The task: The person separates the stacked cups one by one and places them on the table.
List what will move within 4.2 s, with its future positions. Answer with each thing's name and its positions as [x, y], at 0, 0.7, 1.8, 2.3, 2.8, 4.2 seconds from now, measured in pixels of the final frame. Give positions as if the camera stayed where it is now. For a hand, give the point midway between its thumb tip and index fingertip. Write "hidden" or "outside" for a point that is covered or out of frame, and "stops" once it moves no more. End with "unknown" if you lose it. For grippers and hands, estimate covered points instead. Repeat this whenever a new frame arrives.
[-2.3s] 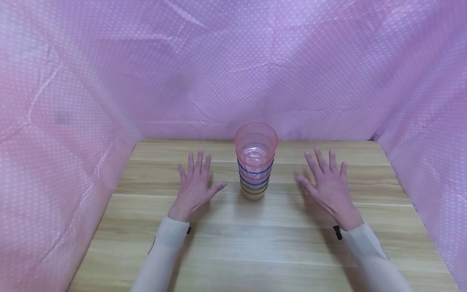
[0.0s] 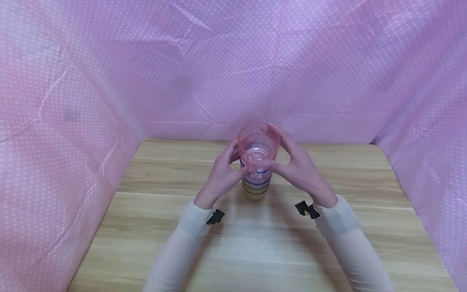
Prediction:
pink translucent plastic cup: [258, 147] [259, 147] [259, 146] [260, 145] [262, 142] [288, 137]
right hand: [262, 144] [258, 144] [261, 143] [264, 142] [267, 138] [296, 136]

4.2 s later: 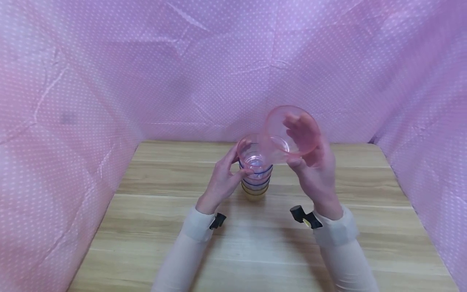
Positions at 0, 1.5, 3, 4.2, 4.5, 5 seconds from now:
pink translucent plastic cup: hidden [300, 163] [297, 174] [293, 175] stops
right hand: [294, 136] [303, 165] [297, 175] stops

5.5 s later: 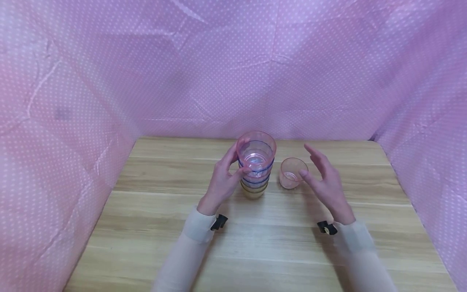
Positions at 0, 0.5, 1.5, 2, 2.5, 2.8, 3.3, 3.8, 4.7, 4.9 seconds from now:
right hand: [303, 159] [280, 155] [265, 149] [256, 153] [256, 153] [255, 152] [254, 151] [256, 153] [261, 148] [263, 147]

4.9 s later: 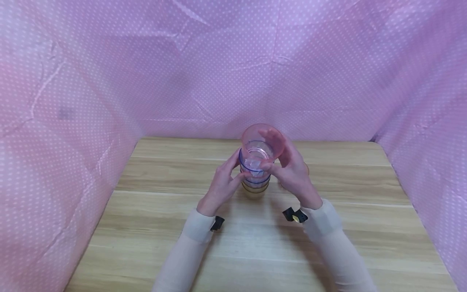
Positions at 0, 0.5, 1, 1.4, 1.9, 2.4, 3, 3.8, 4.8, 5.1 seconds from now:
pink translucent plastic cup: [261, 148] [266, 144] [275, 144] [290, 144] [310, 146] [321, 149] [333, 155] [336, 166] [328, 173] [324, 174]
right hand: [264, 146] [268, 143] [278, 143] [292, 145] [312, 145] [323, 148] [336, 155] [340, 166] [328, 173] [326, 174]

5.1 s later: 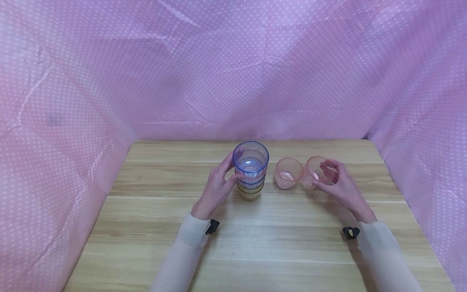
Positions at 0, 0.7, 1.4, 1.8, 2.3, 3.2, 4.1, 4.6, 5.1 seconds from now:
right hand: [320, 173] [320, 175] [324, 170] [327, 164] [312, 162] [263, 156] [256, 158] [255, 159] [251, 160]

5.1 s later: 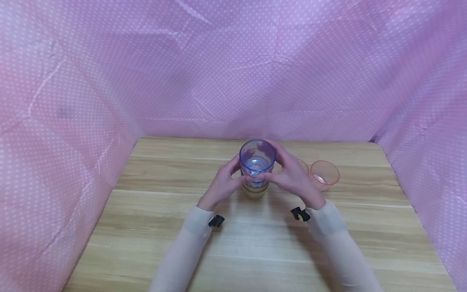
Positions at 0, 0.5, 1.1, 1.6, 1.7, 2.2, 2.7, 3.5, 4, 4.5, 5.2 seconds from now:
blue translucent plastic cup: [257, 159] [257, 159] [258, 159] [258, 159] [258, 159] [258, 159] [259, 156] [262, 154] [268, 154] [275, 156] [291, 155]
right hand: [258, 159] [256, 159] [258, 158] [258, 158] [259, 158] [258, 158] [260, 156] [264, 152] [270, 153] [278, 156] [296, 155]

